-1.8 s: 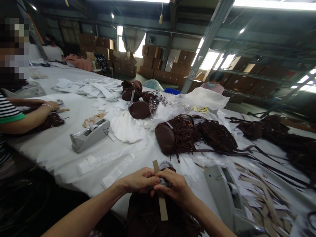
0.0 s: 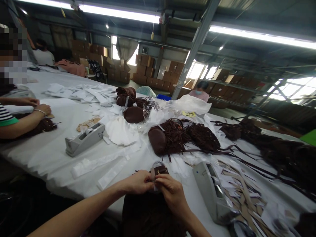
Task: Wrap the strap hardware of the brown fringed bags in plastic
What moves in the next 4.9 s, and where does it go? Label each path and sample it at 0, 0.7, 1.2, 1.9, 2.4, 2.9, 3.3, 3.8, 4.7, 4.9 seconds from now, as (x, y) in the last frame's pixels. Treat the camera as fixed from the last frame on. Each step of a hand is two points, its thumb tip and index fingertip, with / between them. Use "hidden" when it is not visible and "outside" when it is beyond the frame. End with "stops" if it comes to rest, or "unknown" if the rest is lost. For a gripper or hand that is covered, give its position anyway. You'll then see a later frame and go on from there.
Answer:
brown fringed bag: (151, 209) (153, 212) (155, 216) (154, 216) (156, 214) (156, 215) (156, 211) (156, 208) (157, 209) (156, 201)
cardboard strip: (153, 175) (155, 176) (156, 181) hidden hidden hidden (154, 173) (151, 173) (155, 173) (150, 169)
left hand: (159, 186)/(155, 190) (161, 187)/(159, 191) (161, 189)/(158, 190) (158, 171)/(155, 184) (160, 180)/(158, 181) (158, 178)/(158, 179) (157, 173)/(154, 182) (155, 168)/(153, 179) (156, 170)/(152, 177) (152, 166)/(151, 173)
right hand: (158, 182)/(154, 183) (160, 189)/(155, 182) (161, 188)/(154, 177) (158, 189)/(149, 175) (161, 181)/(154, 162) (156, 176)/(151, 172) (159, 173)/(153, 174) (157, 179)/(150, 172) (157, 179)/(155, 185) (167, 206)/(165, 213)

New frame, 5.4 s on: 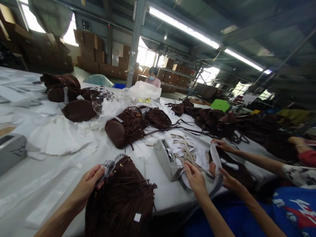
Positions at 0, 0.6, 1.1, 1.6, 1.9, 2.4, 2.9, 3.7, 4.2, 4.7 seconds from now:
brown fringed bag: (121, 201) (122, 196) (121, 197) (122, 198) (117, 202) (116, 204) (117, 204) (120, 202) (123, 201) (126, 197)
cardboard strip: (106, 169) (107, 170) (107, 170) (110, 170) (110, 169) (110, 167) (111, 168) (109, 172) (111, 174) (106, 174)
left hand: (107, 167)/(109, 172) (108, 168)/(111, 174) (107, 169)/(110, 174) (111, 167)/(112, 175) (112, 169)/(112, 176) (112, 170)/(113, 174) (113, 172)/(113, 176) (109, 169)/(112, 173) (111, 172)/(115, 174) (104, 171)/(111, 171)
right hand: (184, 164)/(182, 163) (178, 160)/(178, 164) (181, 173)/(179, 177) (161, 179)/(160, 179) (115, 179)/(113, 182) (111, 170)/(112, 177) (113, 169)/(113, 176) (111, 172)/(108, 173) (113, 176)/(109, 181) (126, 163)/(121, 166)

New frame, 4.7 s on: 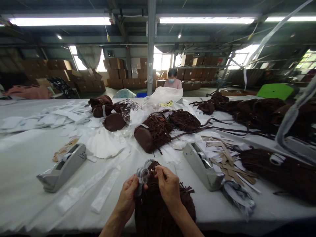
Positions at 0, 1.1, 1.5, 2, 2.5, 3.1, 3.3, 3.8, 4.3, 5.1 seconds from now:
brown fringed bag: (162, 203) (167, 203) (168, 198) (167, 201) (161, 199) (160, 200) (160, 200) (158, 203) (159, 207) (157, 205)
cardboard strip: (141, 178) (140, 179) (145, 177) (148, 176) (134, 174) (140, 176) (141, 175) (140, 176) hidden hidden
left hand: (140, 175)/(145, 176) (140, 178)/(142, 180) (143, 182)/(144, 180) (145, 185)/(149, 180) (135, 172)/(136, 171) (141, 172)/(142, 177) (142, 171)/(143, 176) (140, 178)/(142, 172) (145, 188)/(146, 175) (140, 194)/(138, 199)
right hand: (158, 169)/(154, 172) (141, 190)/(145, 170) (141, 190)/(150, 165) (140, 191)/(152, 166) (151, 186)/(158, 165) (145, 181)/(139, 168) (145, 180)/(141, 167) (142, 181)/(142, 163) (139, 174)/(140, 182) (142, 190)/(141, 188)

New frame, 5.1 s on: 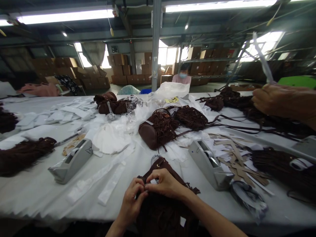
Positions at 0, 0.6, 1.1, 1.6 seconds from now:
brown fringed bag: (162, 203) (163, 202) (147, 202) (148, 199)
cardboard strip: hidden hidden (138, 176) (126, 161)
left hand: (145, 191)/(143, 196) (151, 194)/(146, 205) (131, 170)/(126, 178) (120, 172)/(113, 168)
right hand: (147, 187)/(146, 184) (149, 206)/(156, 195) (168, 179)/(167, 172) (162, 165)/(165, 162)

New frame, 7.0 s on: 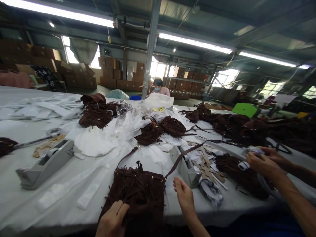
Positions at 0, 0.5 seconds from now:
brown fringed bag: (136, 201) (137, 185)
left hand: (121, 211)/(129, 208) (128, 201)/(136, 195)

